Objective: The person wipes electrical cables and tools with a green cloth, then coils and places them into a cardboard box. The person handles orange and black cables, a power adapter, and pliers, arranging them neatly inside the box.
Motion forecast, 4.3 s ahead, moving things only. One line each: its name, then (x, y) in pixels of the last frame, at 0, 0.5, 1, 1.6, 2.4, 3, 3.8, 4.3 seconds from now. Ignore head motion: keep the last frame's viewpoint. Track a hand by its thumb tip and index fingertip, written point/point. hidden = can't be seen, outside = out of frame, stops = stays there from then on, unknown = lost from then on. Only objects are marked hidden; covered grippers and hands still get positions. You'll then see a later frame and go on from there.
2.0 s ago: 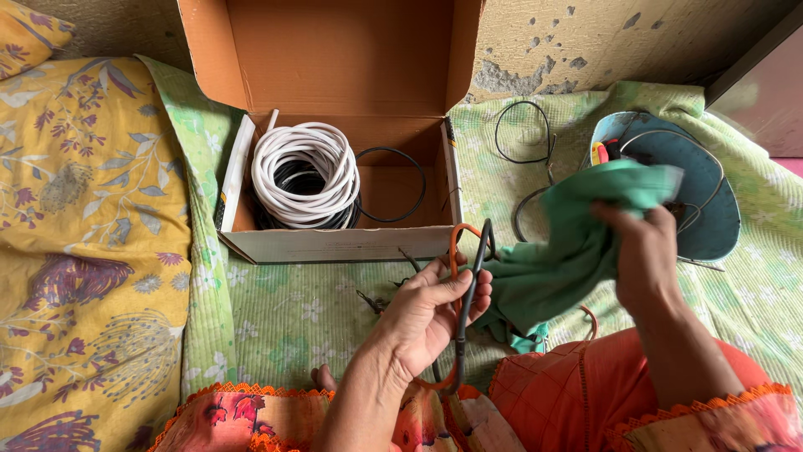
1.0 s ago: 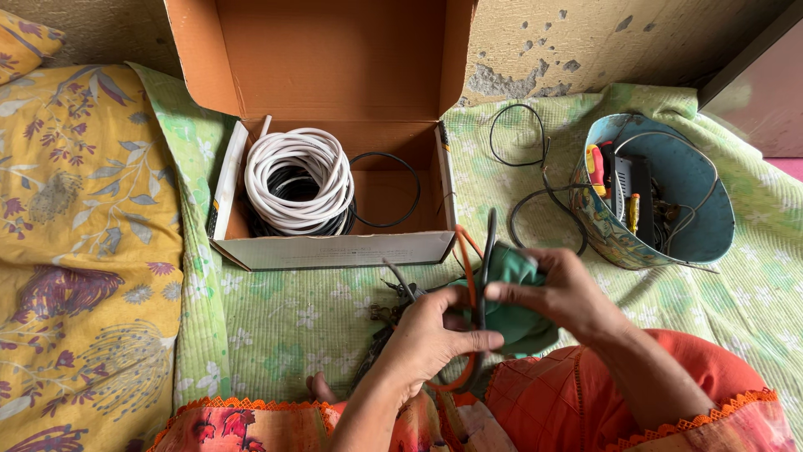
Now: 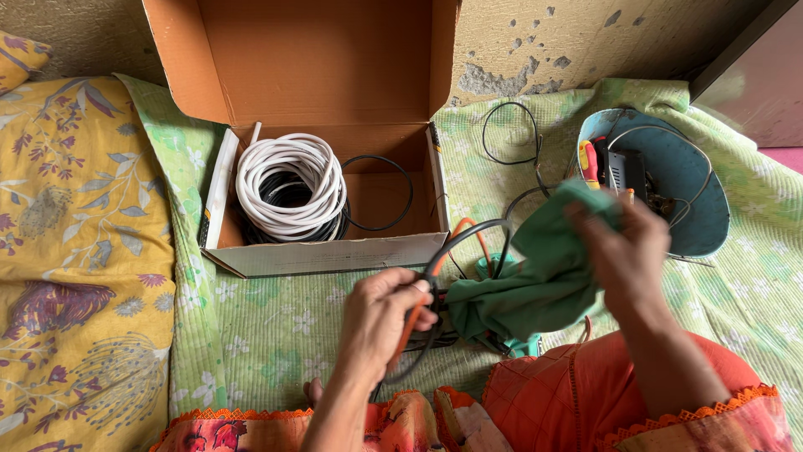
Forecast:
green cloth: (546, 270) (490, 252) (505, 304) (501, 313) (499, 325) (609, 231) (585, 235) (471, 294)
orange and black cable pair: (429, 276) (436, 309) (474, 269) (429, 233) (438, 293) (381, 267) (385, 261) (518, 337)
left hand: (422, 281)/(428, 282) (454, 288)/(453, 302) (455, 286)/(464, 284) (371, 261)/(389, 263) (433, 319)/(427, 332) (369, 270)/(390, 284) (374, 270)/(364, 315) (536, 383)/(511, 405)
right hand: (575, 210)/(579, 196) (472, 290)/(457, 254) (546, 208)/(527, 239) (498, 249)/(501, 244) (511, 288)/(496, 264) (735, 158)/(695, 144) (640, 174)/(591, 173) (517, 251)/(488, 249)

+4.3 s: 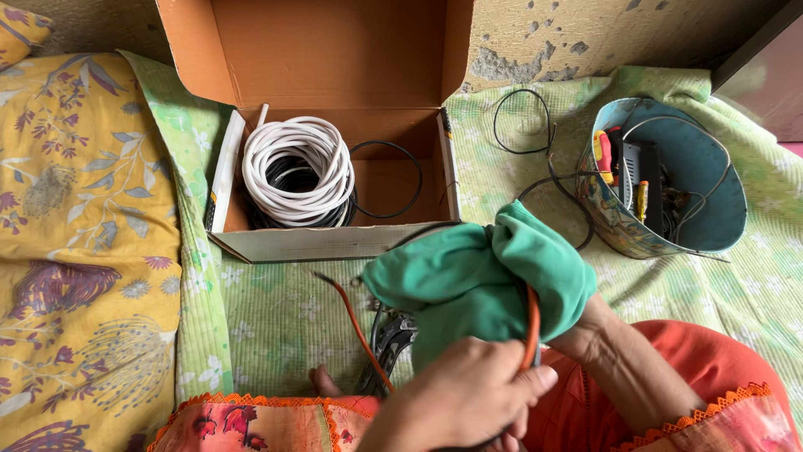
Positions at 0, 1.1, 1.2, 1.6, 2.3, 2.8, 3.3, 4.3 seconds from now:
green cloth: (483, 282) (593, 248) (595, 246) (497, 302) (486, 315) (514, 275) (526, 275) (514, 294)
orange and black cable pair: (532, 326) (401, 279) (407, 281) (340, 277) (377, 224) (394, 223) (376, 225) (374, 221)
left hand: (551, 373)/(523, 395) (395, 273)/(375, 325) (403, 274)/(378, 327) (459, 312)/(449, 318) (357, 227)/(367, 277) (381, 227)/(386, 280) (366, 226)/(379, 279) (359, 226)/(373, 281)
right hand: (532, 240)/(502, 237) (648, 183)/(624, 173) (647, 189)/(624, 179) (485, 275)/(468, 272) (497, 273)/(486, 269) (532, 245)/(528, 236) (527, 266)/(533, 249) (533, 243)/(523, 243)

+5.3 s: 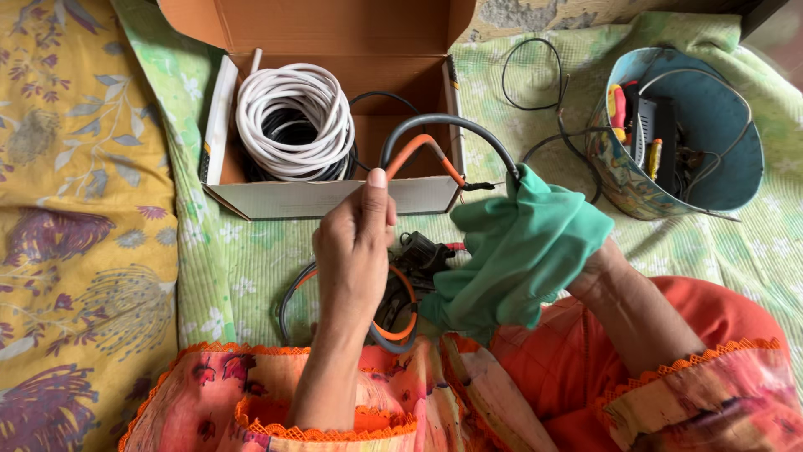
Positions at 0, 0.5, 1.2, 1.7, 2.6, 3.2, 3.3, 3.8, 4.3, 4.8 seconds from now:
green cloth: (521, 251) (522, 247) (533, 242) (548, 243) (521, 140) (524, 157) (517, 170) (538, 202) (549, 242) (516, 227)
orange and black cable pair: (386, 173) (417, 184) (424, 191) (385, 168) (474, 131) (434, 72) (419, 73) (425, 72) (409, 47) (329, 83)
left hand: (377, 178)/(388, 233) (410, 191)/(428, 204) (420, 195)/(427, 225) (375, 182)/(398, 207) (468, 153)/(475, 150) (447, 99)/(483, 81) (414, 83)/(457, 65) (440, 88)/(494, 120) (462, 60)/(475, 17) (343, 48)/(359, 46)
right hand: (540, 210)/(531, 214) (550, 195)/(539, 197) (573, 188)/(561, 189) (589, 178)/(575, 177) (515, 119)/(513, 97) (528, 168)/(533, 152) (522, 182)/(524, 168) (526, 174)/(528, 162) (487, 223)/(488, 210) (490, 206)/(492, 191)

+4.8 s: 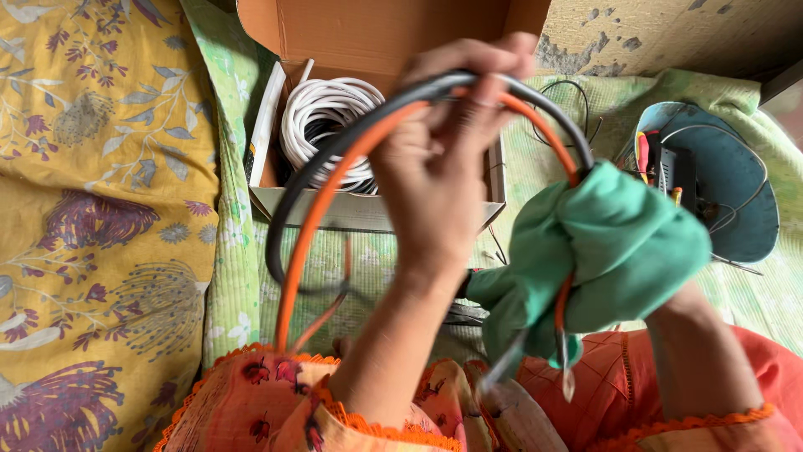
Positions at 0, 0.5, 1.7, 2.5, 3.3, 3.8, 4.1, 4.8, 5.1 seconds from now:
green cloth: (596, 251) (592, 228) (586, 248) (603, 243) (513, 295) stops
orange and black cable pair: (420, 98) (418, 122) (349, 116) (388, 121) (618, 75) (440, 54) (409, 33) (532, 97) (569, 113)
left hand: (498, 69)/(509, 69) (507, 110)/(510, 83) (377, 87)/(410, 77) (496, 104)/(521, 156) outside (443, 175)/(470, 179) (325, 82)/(350, 79) (357, 117)/(383, 96) (408, 134)/(503, 172)
right hand: (540, 230)/(540, 217) (562, 207)/(564, 192) (549, 247)/(552, 225) (596, 256)/(589, 244) (411, 214)/(421, 127) (479, 120)/(464, 122) (551, 42)/(542, 38) (688, 74)/(747, 1) (705, 11)/outside

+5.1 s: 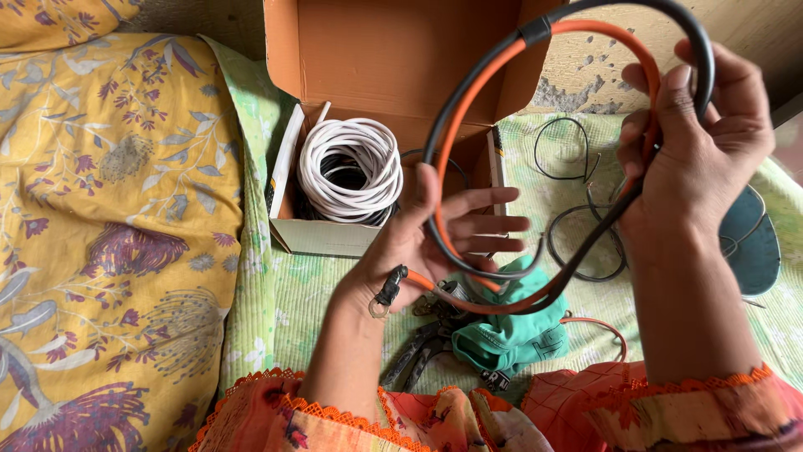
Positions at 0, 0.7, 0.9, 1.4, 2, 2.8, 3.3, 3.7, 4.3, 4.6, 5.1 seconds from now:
orange and black cable pair: (565, 151) (516, 156) (525, 176) (512, 194) (558, 235) (496, 227) (460, 154) (504, 147) (575, 134) (571, 163) (545, 189)
left hand: (416, 172)/(504, 205) (414, 159)/(436, 197) (379, 152)/(402, 194) (366, 149)/(404, 183) (457, 201)/(423, 158) (455, 182)/(454, 219) (321, 156)/(360, 195) (383, 183)/(433, 219) (323, 97)/(379, 92) (735, 6)/outside (622, 130)/outside
right hand: (682, 64)/(684, 54) (594, 118)/(589, 111) (625, 98)/(616, 92) (617, 123)/(587, 112) (651, 160)/(638, 141) (543, 220)/(545, 175) (542, 206)/(512, 195) (565, 189)/(568, 172) (650, 67)/(691, 29) (608, 48)/outside (567, 118)/(577, 42)

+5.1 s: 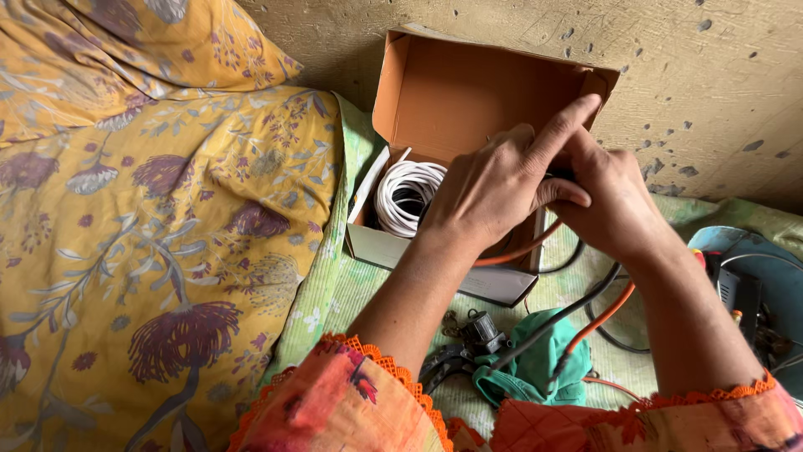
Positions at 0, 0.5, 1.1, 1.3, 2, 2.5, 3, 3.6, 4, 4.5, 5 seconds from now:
orange and black cable pair: (527, 232) (527, 223) (531, 245) (534, 237) (507, 250) (506, 276) (498, 249) (494, 259) (469, 192) (427, 190) (411, 190)
left hand: (581, 201)/(581, 102) (553, 190)/(542, 170) (541, 218)/(518, 163) (559, 263)/(525, 158) (496, 216)/(504, 201) (506, 265)/(500, 205) (456, 231)/(465, 232) (458, 228)/(450, 224) (424, 180)/(429, 152) (400, 196)/(399, 157) (411, 189)/(385, 156)
right hand: (551, 190)/(552, 144) (539, 200)/(557, 155) (540, 215)/(539, 197) (537, 219)/(537, 189) (520, 227)/(523, 214) (502, 265)/(498, 235) (530, 238)/(524, 233) (529, 238)/(524, 244) (500, 179)/(501, 172) (453, 190)/(463, 176) (417, 199)/(448, 169)

